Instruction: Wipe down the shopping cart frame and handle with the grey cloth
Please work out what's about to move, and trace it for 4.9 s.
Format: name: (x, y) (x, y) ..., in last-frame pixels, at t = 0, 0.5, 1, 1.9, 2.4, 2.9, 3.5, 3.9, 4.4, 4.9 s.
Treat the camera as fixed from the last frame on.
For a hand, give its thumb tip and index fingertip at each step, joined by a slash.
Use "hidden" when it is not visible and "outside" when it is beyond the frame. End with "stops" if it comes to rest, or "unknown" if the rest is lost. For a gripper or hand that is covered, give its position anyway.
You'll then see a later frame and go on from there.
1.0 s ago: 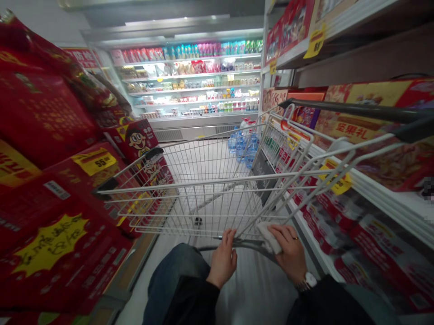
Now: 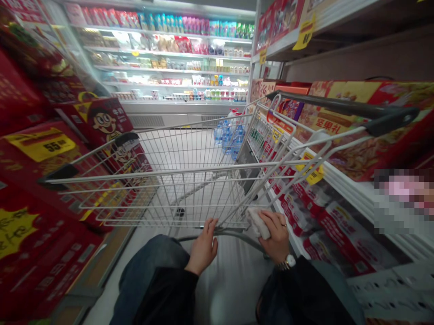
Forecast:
grey cloth: (258, 223) (251, 227) (251, 228) (248, 228) (250, 226) (250, 225) (251, 221) (246, 223) (248, 222) (257, 213)
right hand: (263, 230)/(256, 214) (258, 232)/(249, 219) (258, 236)/(250, 221) (257, 235)/(248, 223) (258, 235)/(249, 220) (257, 232)/(249, 218) (253, 226)/(249, 213) (250, 227)/(245, 214) (251, 226)/(246, 213) (260, 216)/(258, 203)

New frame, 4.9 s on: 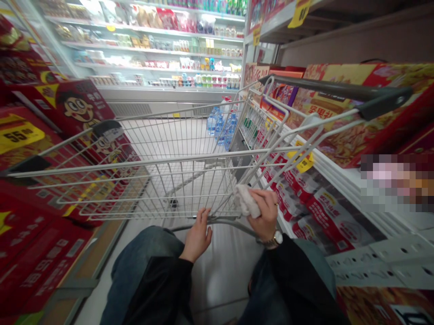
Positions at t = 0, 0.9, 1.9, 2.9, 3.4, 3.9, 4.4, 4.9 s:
grey cloth: (248, 201) (250, 190) (239, 196) (243, 194) (251, 192) (258, 189) (268, 182) (278, 176)
left hand: (209, 227)/(210, 210) (228, 197)/(228, 180) (224, 194)/(223, 196) stops
right hand: (251, 204)/(248, 192) (256, 191)/(251, 188) (249, 202)/(242, 196) (253, 201)/(246, 193) (260, 199)/(256, 192) (265, 193)/(262, 191) (273, 186)/(268, 183) (282, 180)/(279, 168)

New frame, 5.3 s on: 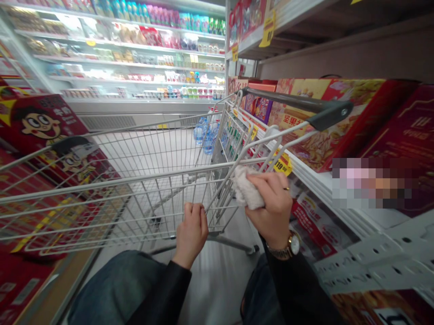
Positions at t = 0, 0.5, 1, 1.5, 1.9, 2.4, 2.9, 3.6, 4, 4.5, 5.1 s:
grey cloth: (247, 188) (242, 188) (267, 175) (282, 160) (277, 160) (252, 172) (240, 184) (206, 225) (208, 222) (200, 231) (203, 226)
left hand: (203, 211)/(203, 211) (203, 211)/(203, 211) (203, 211)/(203, 212) (203, 212)/(203, 212) (203, 212)/(204, 213) (201, 213)/(204, 210) (194, 227)/(200, 207) (192, 225)/(200, 210) stops
right hand: (251, 193)/(244, 179) (247, 195)/(240, 182) (264, 182)/(268, 171) (280, 165)/(287, 154) (277, 166)/(282, 155) (255, 177)/(257, 162) (243, 191)/(242, 176) (211, 229)/(205, 218) (214, 227)/(208, 214) (203, 239)/(197, 230) (208, 228)/(201, 216)

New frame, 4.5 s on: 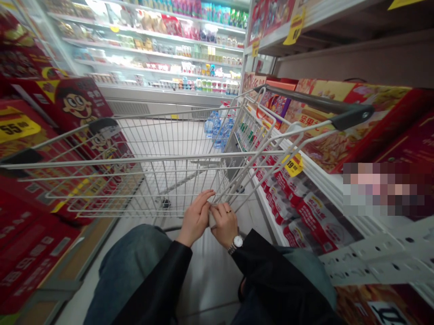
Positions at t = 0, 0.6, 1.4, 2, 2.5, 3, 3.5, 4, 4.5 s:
grey cloth: (212, 213) (218, 207) (218, 199) (264, 163) (361, 133) (372, 135) (345, 142) (334, 147) (312, 156)
right hand: (215, 220)/(210, 212) (221, 210)/(216, 199) (225, 202)/(219, 189) (263, 168)/(269, 154) (351, 129)/(368, 125) (360, 136)/(372, 130) (339, 143)/(353, 132) (330, 151)/(339, 136) (311, 159)/(313, 146)

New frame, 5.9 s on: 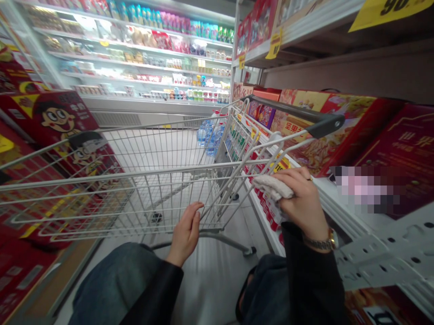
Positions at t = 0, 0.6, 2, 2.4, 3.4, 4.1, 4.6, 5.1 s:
grey cloth: (273, 187) (268, 190) (247, 204) (237, 215) (223, 228) (220, 231) (215, 235) (216, 232)
right hand: (280, 189)/(268, 179) (276, 195)/(262, 183) (257, 208)/(245, 205) (249, 218)/(237, 215) (231, 231)/(224, 230) (228, 233)/(222, 231) (223, 238)/(216, 235) (223, 235)/(216, 231)

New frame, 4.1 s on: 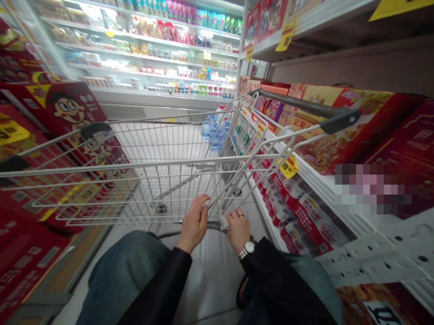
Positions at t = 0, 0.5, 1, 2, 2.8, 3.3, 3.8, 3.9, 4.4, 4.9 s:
grey cloth: (224, 222) (219, 226) (220, 224) (224, 219) (231, 210) (224, 213) (223, 215) (228, 211) (226, 211) (222, 213)
right hand: (232, 225)/(226, 222) (226, 229)/(220, 226) (227, 227)/(220, 222) (233, 224)/(224, 215) (238, 217)/(229, 203) (231, 219)/(223, 206) (230, 221)/(221, 208) (234, 217)/(226, 204) (232, 216)/(224, 204) (230, 218)/(221, 206)

